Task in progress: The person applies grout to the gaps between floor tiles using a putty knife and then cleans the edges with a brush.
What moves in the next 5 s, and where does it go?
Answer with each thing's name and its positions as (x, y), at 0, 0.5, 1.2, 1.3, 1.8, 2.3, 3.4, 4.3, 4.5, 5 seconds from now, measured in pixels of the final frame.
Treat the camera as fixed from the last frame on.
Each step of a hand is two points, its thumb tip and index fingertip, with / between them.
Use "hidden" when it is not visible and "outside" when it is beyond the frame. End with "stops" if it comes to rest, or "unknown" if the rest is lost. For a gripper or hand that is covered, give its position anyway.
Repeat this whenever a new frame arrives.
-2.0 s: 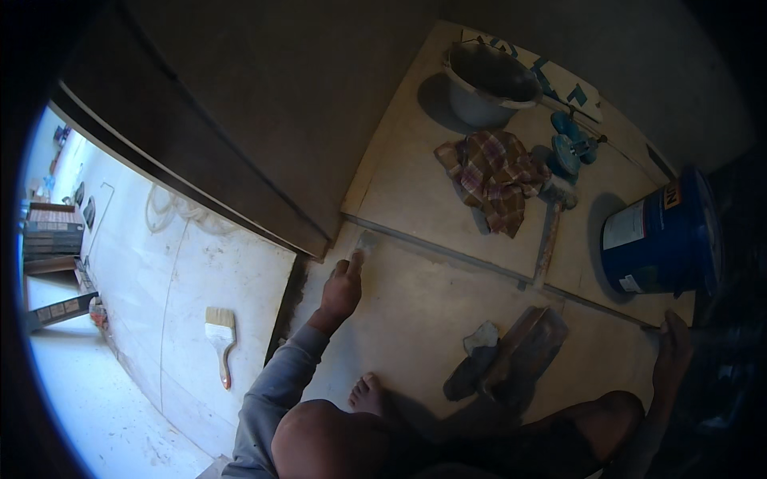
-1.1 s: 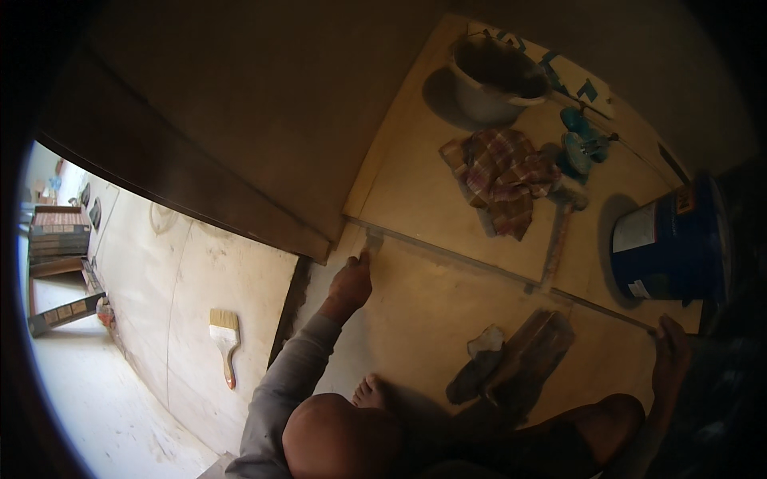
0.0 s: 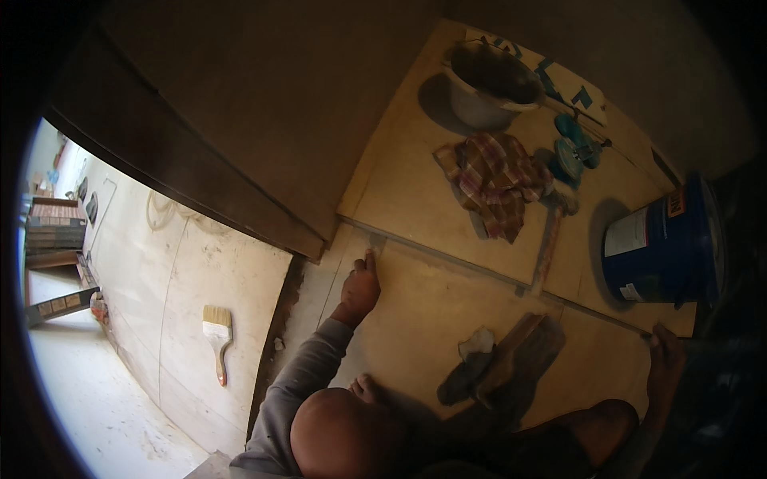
putty knife with wooden handle: (373, 254) (362, 254) (373, 246) (383, 248) (381, 260) (338, 240) (349, 246) (370, 253) (338, 237) (352, 237)
left hand: (369, 277)/(366, 251) (357, 276)/(356, 254) (375, 286)/(374, 276) (387, 287)/(386, 278) (379, 282)/(377, 253) (337, 262)/(337, 236) (347, 268)/(345, 246) (360, 275)/(358, 248) (341, 259)/(337, 240) (362, 267)/(356, 258)

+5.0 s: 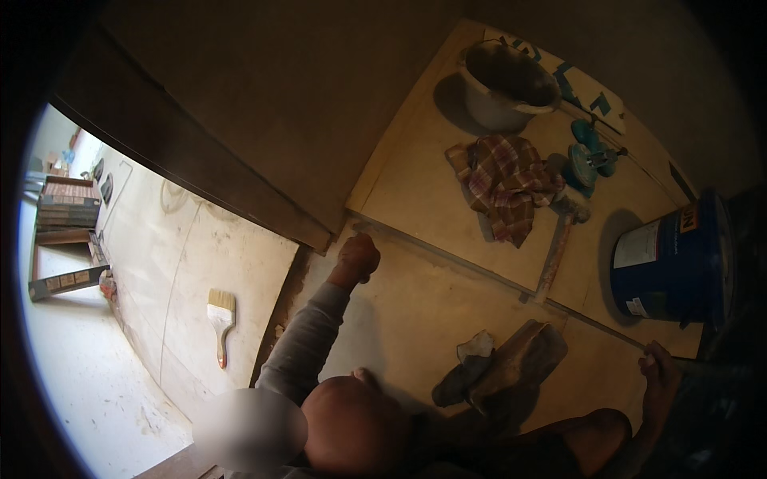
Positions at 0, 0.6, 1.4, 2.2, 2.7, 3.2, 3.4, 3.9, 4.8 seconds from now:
putty knife with wooden handle: (361, 232) (429, 261) (390, 247) (376, 246) (367, 241) (436, 267) (459, 285) (492, 335) (505, 382)
left hand: (368, 262)/(364, 253) (423, 289)/(422, 266) (384, 272)/(383, 248) (374, 268)/(372, 248) (374, 264)/(374, 255) (433, 297)/(430, 291) (467, 303)/(461, 287) (493, 341)/(489, 340) (466, 397)/(482, 375)
right hand: (651, 356)/(653, 347) (652, 357)/(653, 349) (648, 355)/(651, 343) (651, 359)/(653, 346) (650, 357)/(650, 347) (651, 364)/(653, 352) (647, 367)/(650, 354) (484, 365)/(498, 332) (510, 398)/(510, 393)

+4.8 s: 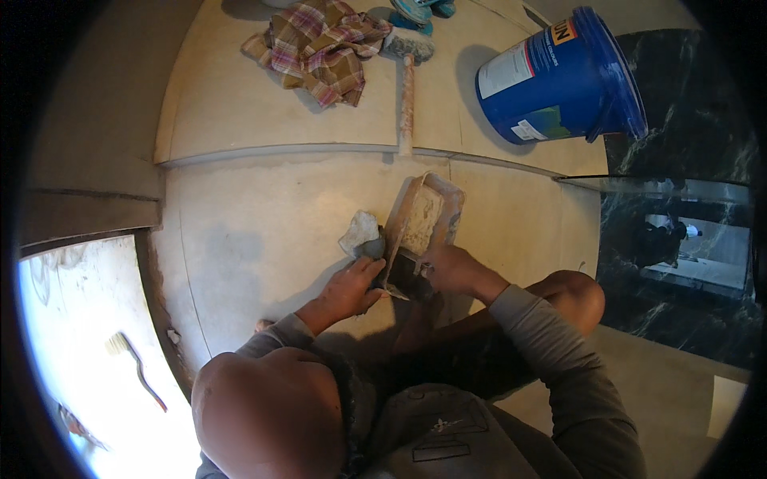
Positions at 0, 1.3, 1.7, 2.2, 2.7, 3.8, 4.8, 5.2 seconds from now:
putty knife with wooden handle: (413, 257) (431, 225) (237, 200) (199, 189) (194, 188) (210, 201) (214, 183) (204, 179)
left hand: (382, 293)/(385, 261) (241, 259)/(232, 249) (136, 317)/(130, 317) (140, 317)/(132, 318) stops
right hand: (429, 271)/(426, 267) (456, 239)/(440, 227) (241, 220)/(243, 199) (198, 216)/(203, 188) (200, 213)/(203, 197) (210, 227)/(215, 196) (233, 185)/(221, 179) (221, 177)/(215, 176)

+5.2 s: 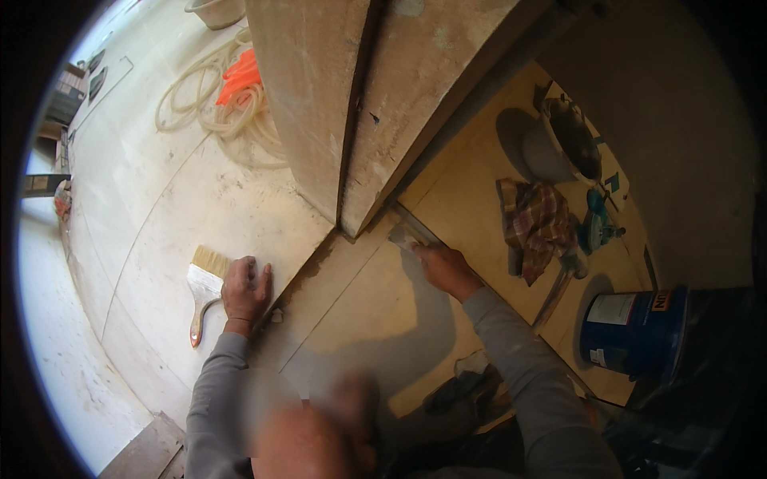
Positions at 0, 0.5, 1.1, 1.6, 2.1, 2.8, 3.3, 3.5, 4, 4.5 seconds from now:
putty knife with wooden handle: (410, 242) (411, 250) (402, 259) (400, 253) (396, 247) (393, 269) (396, 287) (408, 287) (386, 310) (367, 299)
left hand: (265, 267)/(254, 263) (266, 268)/(254, 263) (266, 263)/(253, 260) (265, 267)/(253, 263) (263, 265)/(250, 260) (262, 265)/(250, 260) (273, 272)/(262, 264) (332, 301)/(320, 289) (327, 295)/(314, 289) (360, 313)/(358, 313)
right hand: (425, 256)/(417, 248) (425, 263)/(417, 252) (413, 282)/(409, 265) (419, 269)/(410, 262) (408, 260)/(405, 257) (400, 280)/(391, 271) (405, 302)/(402, 288) (413, 305)/(412, 291) (387, 322)/(384, 309) (343, 337)/(376, 304)

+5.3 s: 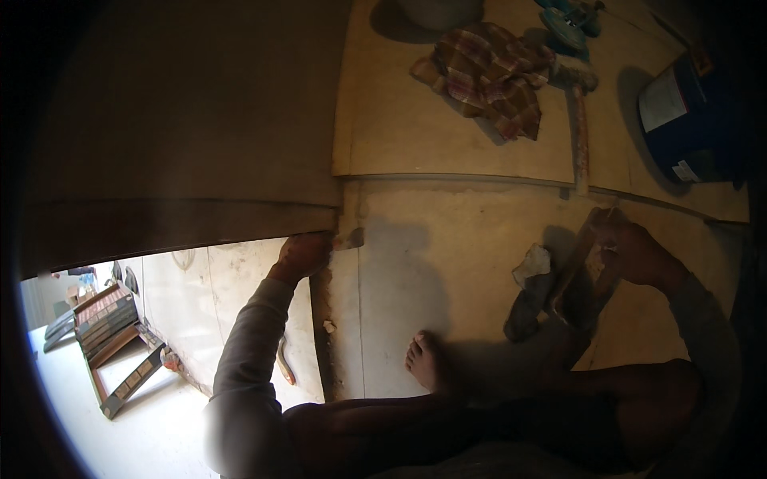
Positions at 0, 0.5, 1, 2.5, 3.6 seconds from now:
putty knife with wooden handle: (338, 243) (332, 244) (352, 229) (400, 293) (429, 272)
rectangular plastic grout tray: (587, 271) (585, 268) (587, 272) (595, 260) (434, 257)
left hand: (332, 246)/(330, 239) (324, 249)/(321, 244) (351, 245)/(348, 246) (399, 308)/(414, 296) (438, 282)/(447, 287)
right hand: (602, 258)/(596, 229) (601, 263)/(597, 225) (600, 263)/(595, 231) (622, 252)/(636, 210) (442, 310)/(441, 256)

